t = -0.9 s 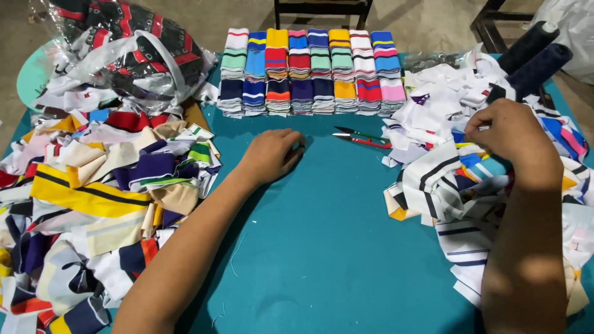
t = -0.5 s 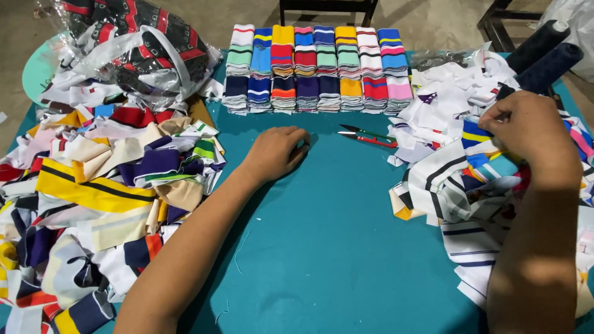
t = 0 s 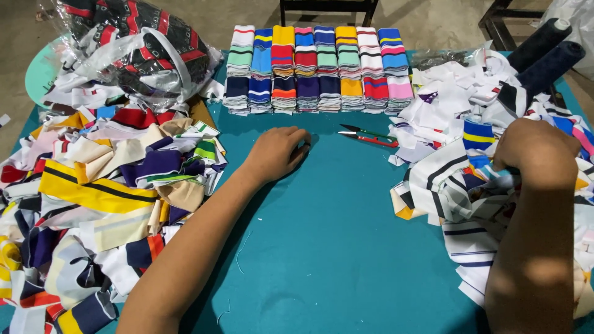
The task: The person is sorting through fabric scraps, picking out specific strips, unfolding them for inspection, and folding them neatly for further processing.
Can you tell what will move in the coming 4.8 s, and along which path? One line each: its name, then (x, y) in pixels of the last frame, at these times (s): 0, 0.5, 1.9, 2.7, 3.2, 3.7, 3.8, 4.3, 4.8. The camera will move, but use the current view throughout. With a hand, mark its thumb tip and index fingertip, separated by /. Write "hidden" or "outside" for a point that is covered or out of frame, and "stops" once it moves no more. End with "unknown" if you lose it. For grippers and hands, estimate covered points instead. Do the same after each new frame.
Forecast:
turquoise fabric strip with white stripes: (498, 176) (494, 169) (483, 163) (415, 160) (360, 157) (403, 110) (396, 129) (386, 156) (346, 163)
left hand: (305, 147)/(306, 143) (305, 148)/(306, 141) (305, 149)/(306, 142) (305, 150)/(306, 144) (359, 179)/(369, 158) (357, 199)/(362, 177) (350, 203)/(368, 171) (291, 163)/(295, 170) (320, 175)/(327, 174)
right hand: (490, 170)/(502, 151) (487, 171)/(504, 149) (474, 137)/(464, 133) (450, 159)/(456, 161) (384, 147)/(381, 144) (482, 65)/(476, 64) (500, 61)/(498, 59) (471, 89)/(472, 97) (349, 190)/(331, 137)

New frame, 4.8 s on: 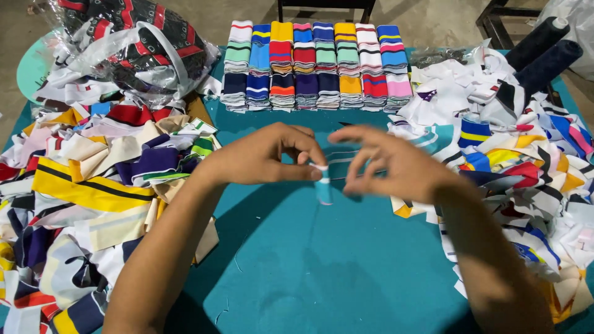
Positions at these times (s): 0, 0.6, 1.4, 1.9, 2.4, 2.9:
turquoise fabric strip with white stripes: (345, 165) (366, 162) (328, 215) (323, 217) (312, 220) (312, 223)
left hand: (319, 177)/(327, 176) (342, 207)/(338, 207) (341, 186)/(341, 130) (325, 152)/(328, 146) (312, 154)/(320, 148) (303, 116)/(299, 92)
right hand: (348, 192)/(330, 139) (387, 129)/(396, 121) (349, 149)/(336, 125) (356, 153)/(339, 140) (327, 158)/(324, 155) (329, 152)/(325, 159)

